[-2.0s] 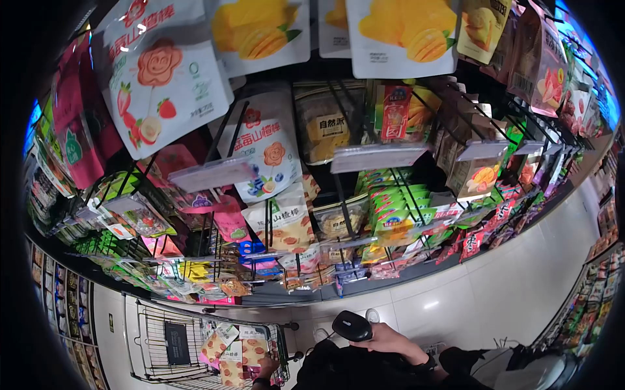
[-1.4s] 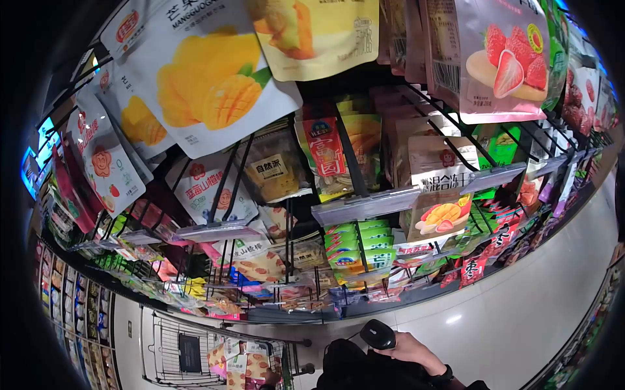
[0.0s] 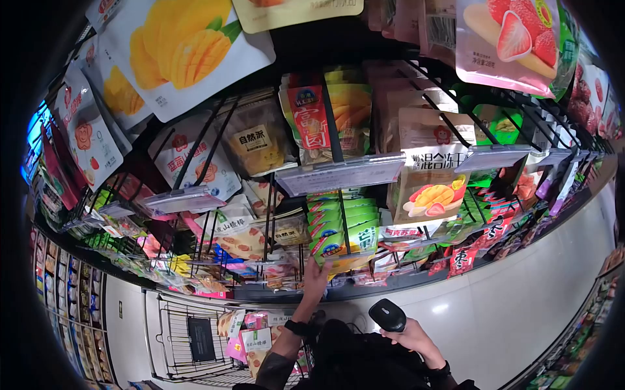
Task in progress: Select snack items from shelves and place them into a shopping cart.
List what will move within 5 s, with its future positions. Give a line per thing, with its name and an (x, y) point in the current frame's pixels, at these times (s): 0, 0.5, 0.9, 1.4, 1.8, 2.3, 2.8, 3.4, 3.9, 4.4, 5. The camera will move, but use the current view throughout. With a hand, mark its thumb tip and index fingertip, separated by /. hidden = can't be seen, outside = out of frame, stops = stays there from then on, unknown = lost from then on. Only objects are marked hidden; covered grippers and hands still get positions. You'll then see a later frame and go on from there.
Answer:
black handheld barcode scanner: (388, 315) (405, 310) (373, 345) (354, 357) (367, 334) (372, 327) (395, 328) (402, 319) (384, 329) (373, 349) (374, 338)
green dried mango pouch: (347, 245) (314, 323) (278, 326) (263, 331) (247, 339) (268, 334) (293, 339) stops
green dried mango pouch: hidden (345, 236) (345, 236) (345, 236) (345, 236) (345, 236) (345, 236) (347, 280) (301, 326) (280, 327) (257, 336)
left hand: (329, 262)/(325, 254) (304, 304)/(309, 305) (289, 307)/(290, 313) (270, 310)/(275, 313) (227, 326)/(233, 326) (288, 319)/(281, 309) (328, 250)/(319, 243) (321, 280)/(325, 274) (308, 307)/(313, 310) (281, 300)/(283, 310) (239, 319)/(245, 320)
right hand: (382, 333)/(387, 329) (394, 325)/(395, 320) (372, 365)/(369, 352) (357, 376)/(352, 364) (363, 352)/(368, 349) (367, 345)/(375, 343) (388, 345)/(393, 344) (396, 339)/(397, 336) (381, 349)/(383, 343) (374, 369)/(370, 357) (372, 358)/(372, 345)

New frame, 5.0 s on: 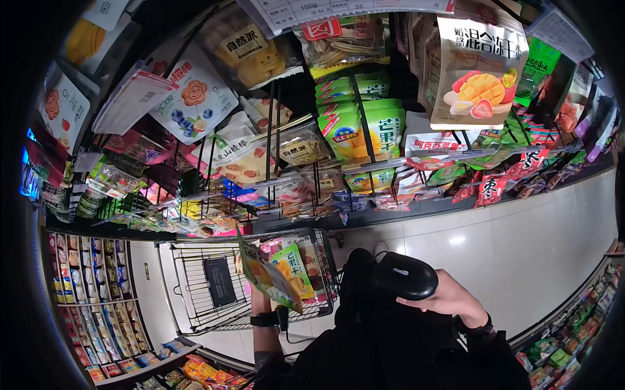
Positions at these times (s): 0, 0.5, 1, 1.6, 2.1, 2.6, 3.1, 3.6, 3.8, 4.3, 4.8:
black handheld barcode scanner: (405, 277) (407, 266) (421, 264) (423, 263) (426, 257) (438, 247) (404, 293) (402, 295) (397, 284) (383, 274) (382, 287)
wire shopping cart: (246, 281) (246, 281) (246, 281) (246, 281) (246, 281) (246, 281) (246, 281) (246, 281) (246, 281) (246, 281) (204, 279)
green dried mango pouch: (268, 276) (293, 265) (298, 264) stops
green dried mango pouch: (364, 135) (364, 135) (364, 135) (363, 135) (365, 177) (310, 251) (291, 256) (281, 260) (256, 275) (261, 279) (304, 277)
left hand: (248, 258)/(255, 257) (295, 256)/(289, 249) (348, 162)/(330, 151) (353, 155)/(335, 151) (335, 180)/(330, 176) (320, 221)/(330, 216) (307, 225)/(311, 222) (291, 226)/(298, 224) (249, 245)/(256, 238) (248, 284)/(238, 282) (326, 271)/(316, 264)
right hand: (403, 304)/(402, 286) (403, 292)/(408, 286) (413, 288)/(419, 284) (415, 287)/(422, 284) (417, 281)/(422, 277) (427, 270)/(430, 270) (405, 319)/(400, 301) (404, 321)/(399, 303) (398, 311)/(395, 294) (381, 300)/(386, 294) (376, 311)/(383, 305)

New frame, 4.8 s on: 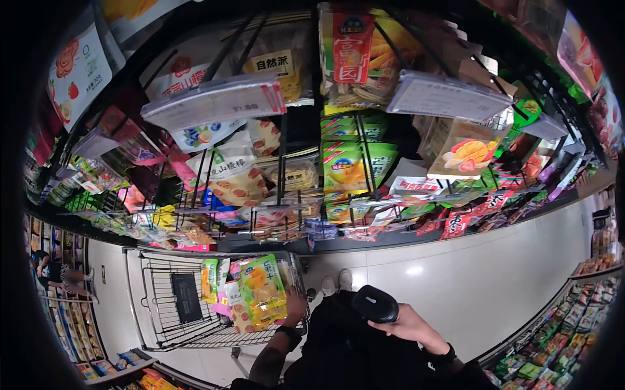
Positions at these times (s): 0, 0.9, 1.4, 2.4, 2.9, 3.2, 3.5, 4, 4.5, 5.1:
black handheld barcode scanner: (375, 304) (487, 292) (498, 291) (492, 287) (488, 287) (485, 279) (485, 276) (494, 295) (493, 314) (487, 288)
wire shopping cart: (217, 297) (294, 318) (342, 321) (412, 340) stops
green dried mango pouch: (357, 168) (357, 168) (357, 168) (357, 168) (356, 170) (358, 176) (374, 219) (404, 312) (429, 321) (313, 301)
left hand: (302, 294)/(292, 287) (311, 298)/(300, 293) (357, 312)/(349, 309) (413, 208)/(396, 198) (342, 185)/(327, 178) (343, 195)/(334, 189) (349, 224)/(340, 221) (398, 284)/(402, 286) (427, 292)/(433, 293) (316, 304)/(298, 296)
right hand: (371, 324)/(375, 320) (485, 306)/(484, 302) (498, 304)/(496, 301) (490, 302)/(488, 299) (484, 302)/(483, 301) (483, 295)/(482, 292) (484, 292)/(483, 289) (497, 312)/(490, 303) (497, 329)/(490, 316) (486, 305)/(486, 302)

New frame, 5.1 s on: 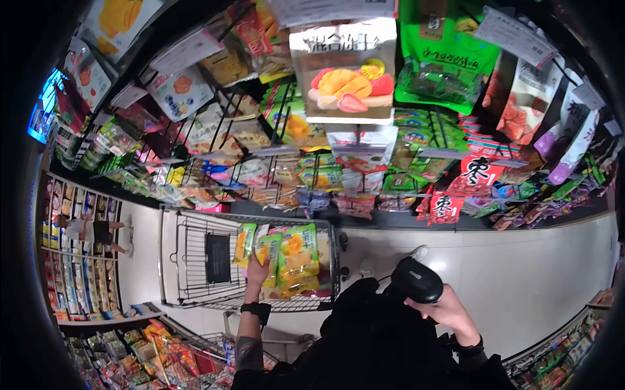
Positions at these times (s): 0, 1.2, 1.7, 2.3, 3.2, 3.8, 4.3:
black handheld barcode scanner: (418, 281) (430, 274) (441, 241) (450, 249) (414, 291) (407, 308) (410, 320)
green dried mango pouch: (268, 255) (268, 232) stops
white and red apple chips pouch: (361, 147) (361, 193) (379, 242) (369, 247) (267, 249) (264, 251) (275, 237)
left hand: (268, 258)/(253, 247) (339, 191)/(335, 191) (354, 242)/(348, 227) (366, 266)/(363, 254) (288, 233)/(305, 231) (303, 233)/(304, 236) (303, 215)/(318, 217)
right hand: (409, 303)/(413, 300) (420, 293)/(426, 294) (418, 265)/(425, 248) (423, 273)/(430, 252) (405, 320)/(398, 303) (396, 342)/(395, 317) (409, 345)/(400, 324)

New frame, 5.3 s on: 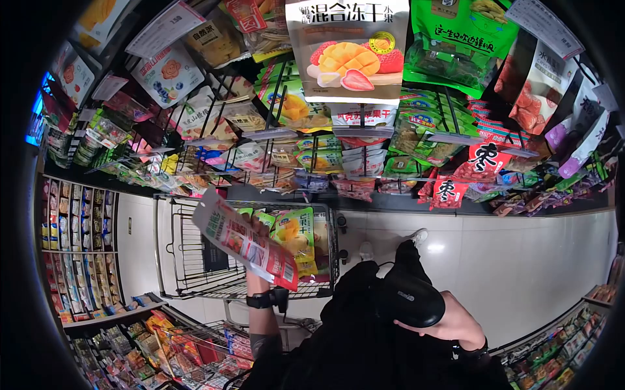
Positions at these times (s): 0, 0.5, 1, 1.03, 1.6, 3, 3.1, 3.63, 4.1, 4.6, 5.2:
black handheld barcode scanner: (411, 298) (413, 281) (435, 277) (438, 277) (451, 275) (461, 268) (473, 261) (478, 258) (433, 309) (420, 311) (431, 275)
white and red apple chips pouch: (246, 241) (274, 240) (275, 247) (275, 247) (275, 247) (275, 247) (275, 247) hidden hidden hidden hidden
green raisin pouch: (428, 144) (428, 144) (428, 144) (428, 144) (428, 144) (435, 152) (433, 164) (346, 248) (327, 251) (312, 248) (285, 247)
left hand: (240, 229)/(249, 221) (293, 249)/(285, 241) (409, 152)/(393, 127) (411, 149)/(393, 125) (384, 135)/(363, 126) (422, 154)/(416, 145) (416, 165)/(408, 156) (345, 209)/(354, 214) (333, 205)/(338, 212) (314, 207)/(327, 206) (276, 239)/(265, 232)
right hand: (407, 331)/(409, 316) (406, 309)/(411, 297) (424, 300)/(428, 296) (427, 300)/(430, 295) (439, 296)/(439, 293) (447, 286)/(446, 282) (458, 276)/(455, 274) (461, 277)/(461, 271) (425, 335)/(426, 314) (413, 335)/(417, 314) (421, 300)/(426, 294)

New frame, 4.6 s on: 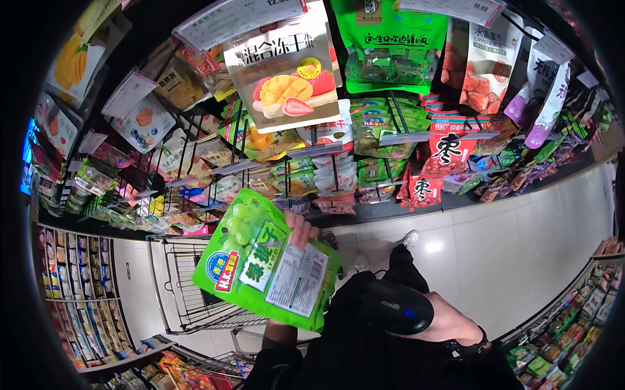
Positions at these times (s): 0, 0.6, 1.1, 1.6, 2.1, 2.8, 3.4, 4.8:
black handheld barcode scanner: (396, 308) (405, 272) (425, 267) (439, 266) (441, 261) (409, 310) (411, 284) (445, 269)
green raisin pouch: (388, 133) (388, 133) (388, 133) (395, 141) (344, 243) (294, 251) (263, 263) (286, 272)
green raisin pouch: hidden hidden hidden hidden (387, 125) (387, 125) (387, 125) (394, 151)
left hand: (278, 227)/(290, 224) (265, 263)/(254, 259) (370, 156)/(350, 137) (376, 160)/(372, 153) (326, 221)/(333, 222) (315, 223)/(321, 229) (243, 255)/(250, 252) (378, 162)/(370, 154)
right hand: (394, 332)/(394, 311) (399, 298)/(404, 291) (415, 292)/(416, 289) (428, 287)/(433, 287) (429, 281)/(432, 278) (404, 338)/(404, 316) (404, 313)/(404, 295) (433, 291)/(434, 288)

